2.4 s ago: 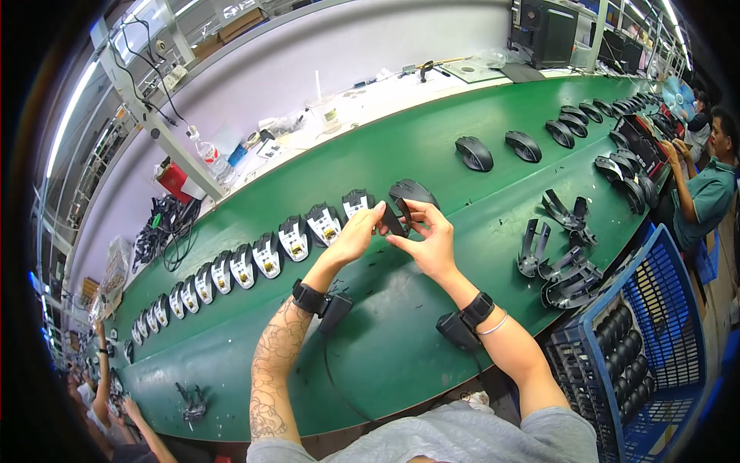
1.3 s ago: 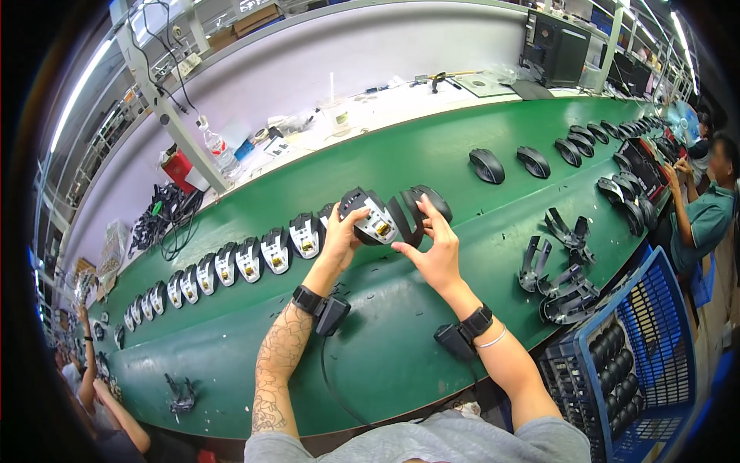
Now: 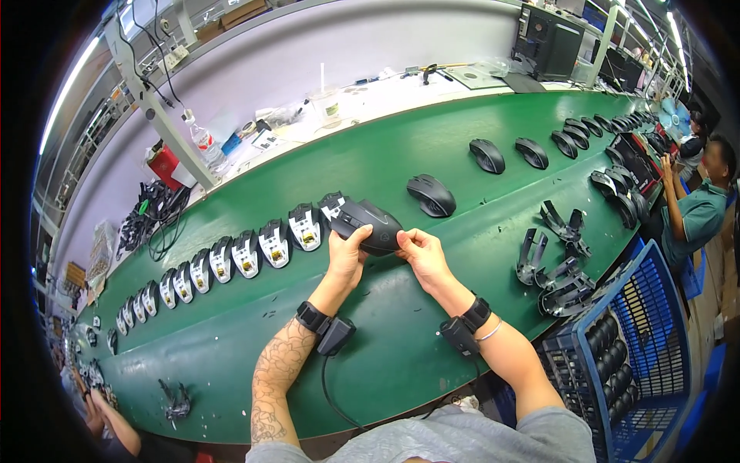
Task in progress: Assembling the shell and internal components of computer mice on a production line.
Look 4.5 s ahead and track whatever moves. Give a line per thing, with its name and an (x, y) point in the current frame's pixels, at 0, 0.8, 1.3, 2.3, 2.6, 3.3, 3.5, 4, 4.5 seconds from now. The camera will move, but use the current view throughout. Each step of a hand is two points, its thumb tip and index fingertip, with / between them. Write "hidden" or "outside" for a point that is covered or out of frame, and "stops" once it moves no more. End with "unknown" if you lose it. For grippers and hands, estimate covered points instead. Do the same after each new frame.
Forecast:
black mouse top shell: (373, 225) (383, 224) (389, 217) (405, 204) (407, 199) (398, 209) (395, 210) (406, 205) (428, 207)
mouse body with white insert: (364, 231) (377, 232) (382, 225) (399, 216) (402, 212) (393, 222) (390, 224) (403, 214) (426, 214)
left hand: (370, 226)/(360, 213) (340, 214)/(363, 215) (343, 212)/(349, 216) (368, 195)/(371, 200) (370, 192)/(364, 189) (362, 187)/(373, 206) (355, 189)/(369, 207) (335, 206)/(359, 207) (428, 181)/(427, 182)
right hand: (400, 230)/(397, 242) (386, 249)/(403, 213) (396, 243)/(413, 204) (417, 229)/(429, 196) (423, 224)/(433, 193) (415, 231)/(419, 199) (414, 232)/(417, 199) (412, 225)/(424, 194) (425, 225)/(444, 200)

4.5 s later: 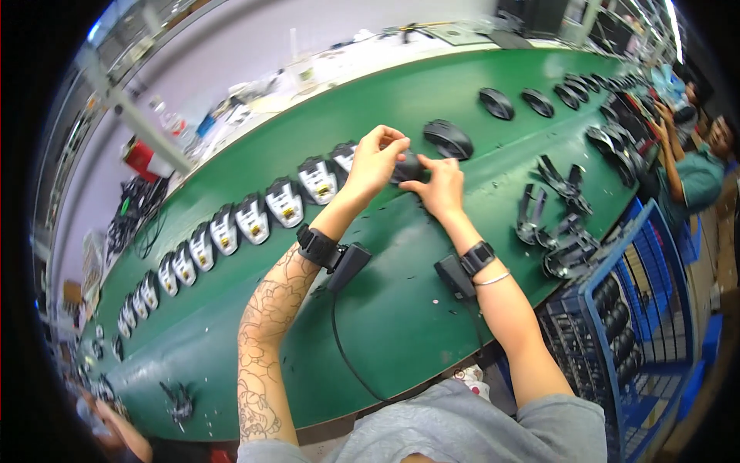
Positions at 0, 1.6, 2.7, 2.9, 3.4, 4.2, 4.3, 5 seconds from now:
black mouse top shell: (531, 214) (366, 221) (378, 167) (418, 156) (417, 156) (358, 198) (353, 202) (347, 207)
mouse body with white insert: (346, 159) (346, 159) (346, 159) (377, 156) (358, 147) (371, 198) (365, 204) (360, 201)
left hand: (401, 137)/(400, 139) (379, 193)/(376, 184) (370, 139)/(368, 145) (382, 155)/(353, 133) (381, 165)/(352, 129) (347, 175)/(364, 166) (349, 177)/(360, 172) (382, 196)/(357, 176)
right hand: (404, 187)/(422, 159) (402, 189)/(384, 167) (387, 181)/(400, 146) (413, 166)/(430, 138) (413, 165)/(421, 139) (384, 201)/(390, 167) (379, 202)/(385, 169) (382, 203)/(380, 167)

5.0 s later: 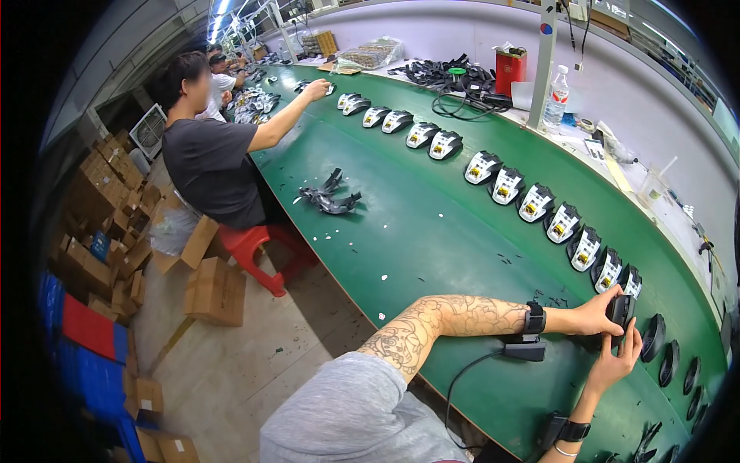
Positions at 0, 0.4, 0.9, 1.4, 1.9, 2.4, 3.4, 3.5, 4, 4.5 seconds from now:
black mouse top shell: (621, 317) (620, 302) (613, 304) (608, 302) (612, 310) (612, 310) (639, 326) (640, 330) (641, 336) (653, 323)
mouse body with white insert: (614, 318) (610, 304) (605, 308) (600, 305) (603, 313) (604, 313) (632, 327) (634, 330) (636, 337) (648, 325)
left hand: (619, 332)/(624, 303) (617, 316)/(618, 282) (617, 307)/(614, 276) (603, 266)/(609, 282) (613, 271)/(615, 292) (610, 270)/(613, 290) (601, 279)/(601, 302) (604, 284)/(602, 305) (634, 311)/(651, 296) (637, 328)/(649, 317)
right hand: (610, 333)/(635, 317) (615, 325)/(634, 316) (624, 335)/(616, 326) (596, 324)/(628, 307) (597, 327)/(626, 307) (600, 327)/(626, 307) (632, 327)/(649, 337) (633, 330)/(649, 341) (628, 338)/(652, 347) (639, 338)/(651, 335)

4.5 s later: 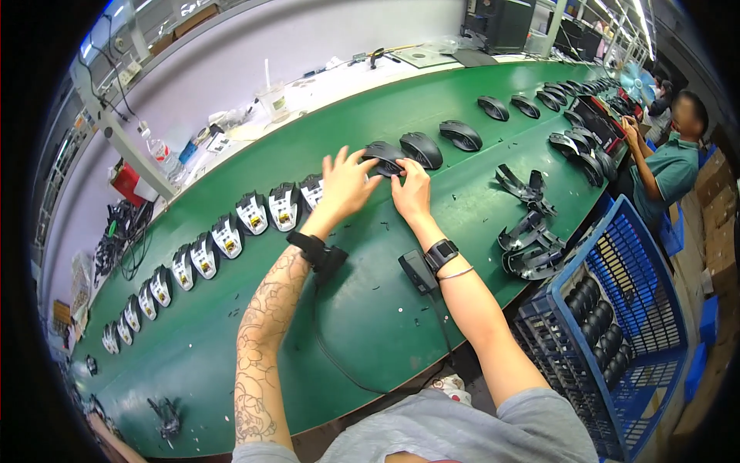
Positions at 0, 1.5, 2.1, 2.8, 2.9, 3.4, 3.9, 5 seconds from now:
black mouse top shell: (385, 157) hidden hidden (405, 149) stops
mouse body with white insert: (383, 164) hidden hidden (403, 156) stops
black mouse top shell: (523, 231) (389, 160) (358, 176) (356, 189) (359, 173) (418, 160) (400, 156) (319, 205)
mouse body with white insert: (341, 174) (341, 174) (341, 174) (341, 174) (341, 174) (381, 169) (355, 153) (314, 212)
left hand: (378, 179)/(377, 160) (386, 193)/(382, 190) (345, 182)/(347, 188) (335, 183)/(342, 191) (327, 180)/(329, 186) (386, 163)/(353, 151) (373, 164)/(340, 140) (331, 207)/(311, 192)
right hand: (393, 176)/(399, 162) (412, 149)/(418, 124) (363, 190)/(363, 153) (356, 198)/(354, 176) (362, 188)/(363, 167) (415, 163)/(424, 150) (391, 171)/(407, 137) (331, 234)/(330, 190)

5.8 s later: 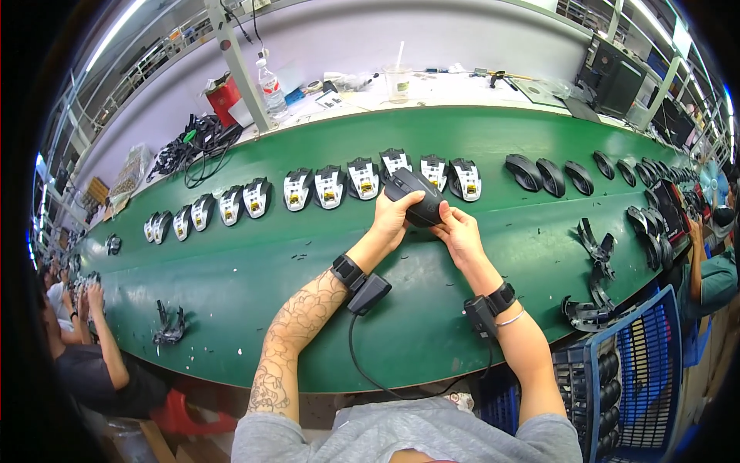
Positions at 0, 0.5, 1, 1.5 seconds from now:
black mouse top shell: (417, 196) (421, 201) (479, 166) (523, 172)
mouse body with white insert: (410, 203) (417, 209) (476, 173) (520, 179)
left hand: (422, 194)/(412, 180) (393, 179)/(408, 181) (417, 165)/(449, 178) (451, 186)/(470, 203)
right hand: (446, 202)/(434, 210) (425, 229)/(434, 191) (490, 185)/(498, 164) (522, 185)/(535, 177)

